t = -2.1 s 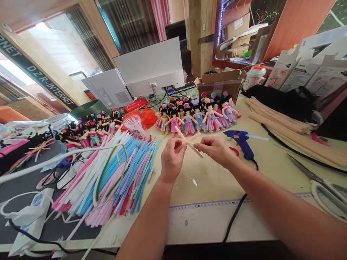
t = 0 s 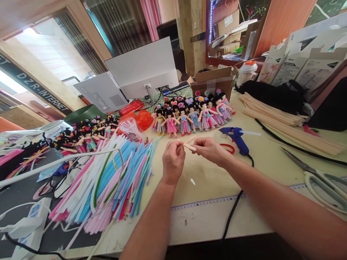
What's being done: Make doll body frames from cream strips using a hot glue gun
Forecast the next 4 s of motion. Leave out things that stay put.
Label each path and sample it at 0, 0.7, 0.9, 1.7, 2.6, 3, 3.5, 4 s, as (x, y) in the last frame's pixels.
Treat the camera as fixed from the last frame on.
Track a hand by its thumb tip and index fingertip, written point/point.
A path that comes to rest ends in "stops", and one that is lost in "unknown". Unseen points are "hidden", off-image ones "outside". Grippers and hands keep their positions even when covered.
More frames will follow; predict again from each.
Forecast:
right hand: (187, 147)/(194, 154) (185, 148)/(189, 154) (184, 148)/(189, 155) (184, 150)/(186, 154) (184, 146)/(188, 149) stops

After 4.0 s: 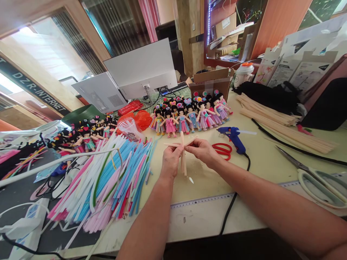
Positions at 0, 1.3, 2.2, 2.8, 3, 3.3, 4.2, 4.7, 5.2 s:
left hand: (184, 144)/(184, 147) (185, 144)/(184, 149) (178, 141)/(177, 147) (177, 144)/(178, 144) (179, 142)/(179, 143) (180, 142)/(180, 143) (187, 147)/(184, 145) (189, 147)/(186, 146) (190, 148)/(186, 149)

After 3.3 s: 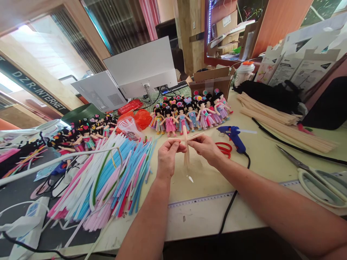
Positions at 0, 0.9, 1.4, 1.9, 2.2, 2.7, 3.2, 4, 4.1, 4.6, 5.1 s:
left hand: (180, 141)/(180, 142) (187, 146)/(184, 144) (188, 147)/(186, 145) (190, 147)/(186, 148) (185, 143)/(184, 146) (185, 142)/(184, 144) (185, 142)/(186, 144) (186, 143)/(184, 146) stops

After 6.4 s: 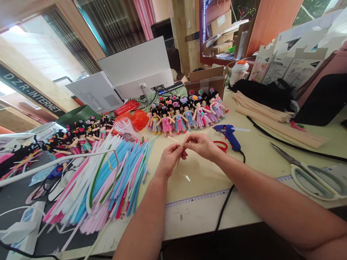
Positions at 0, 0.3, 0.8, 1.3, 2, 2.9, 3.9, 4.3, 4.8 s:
cream pipe-cleaner doll body frame: (183, 144) (182, 146) (181, 147) (183, 148) (181, 145) (168, 143) (181, 145) stops
left hand: (186, 146)/(186, 150) (185, 147)/(182, 149) (186, 149)/(182, 152) (185, 147)/(182, 147) (183, 143)/(182, 145) (171, 139)/(170, 143) (178, 143)/(179, 144) (183, 146)/(181, 146) (183, 145)/(182, 145)
right hand: (183, 145)/(183, 147) (182, 146)/(184, 148) (185, 148)/(188, 149) (184, 149)/(189, 150) (181, 148)/(186, 151) (180, 160)/(180, 166) (181, 143)/(185, 146) stops

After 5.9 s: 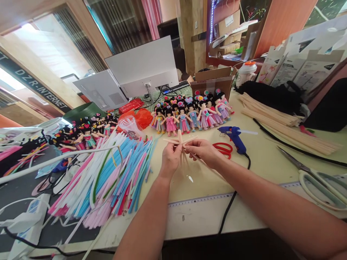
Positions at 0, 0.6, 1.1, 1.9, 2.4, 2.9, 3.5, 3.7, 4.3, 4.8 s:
cream pipe-cleaner doll body frame: (181, 144) (172, 142) (183, 147) (185, 151) (184, 147) (172, 144) (173, 144) (175, 143) (183, 148) (186, 149)
long cream pipe cleaner: (209, 168) (200, 170) (199, 178) (197, 184) (195, 178) (189, 171) (191, 171) (192, 171) (211, 188) (199, 195)
left hand: (183, 145)/(183, 144) (175, 142)/(174, 146) (186, 146)/(185, 147) (190, 147)/(187, 150) (185, 146)/(182, 148) (174, 144)/(171, 147) (175, 144)/(174, 146) (176, 143)/(175, 146) (186, 145)/(183, 148) (189, 147)/(186, 150)
right hand: (183, 149)/(184, 150) (190, 145)/(188, 147) (189, 145)/(185, 146) (187, 144)/(187, 149) (190, 140)/(190, 144) (194, 140)/(193, 145) (191, 146)/(193, 150) (187, 153)/(192, 156) (188, 147)/(185, 149) (188, 146)/(189, 150)

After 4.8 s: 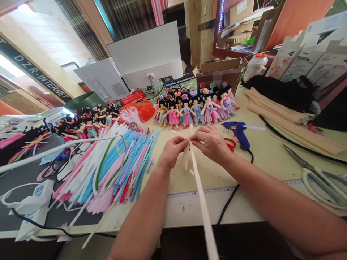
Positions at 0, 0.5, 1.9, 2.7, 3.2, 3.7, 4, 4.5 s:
cream pipe-cleaner doll body frame: (189, 142) (189, 142) (188, 140) (187, 140) (187, 140) (189, 138) (189, 136) (191, 135)
long cream pipe cleaner: (200, 188) (225, 102) (204, 106) (182, 89) (201, 86) (202, 86) (201, 103) (210, 111)
left hand: (192, 141)/(189, 143) (193, 140)/(190, 140) (190, 141)/(192, 140) (187, 133)/(192, 146) (192, 141)/(189, 145) stops
right hand: (190, 140)/(191, 143) (191, 138)/(191, 143) (192, 140)/(197, 143) (191, 140)/(193, 144) (191, 140)/(193, 145) (190, 140)/(195, 143) (190, 138)/(197, 142) (191, 139)/(198, 142)

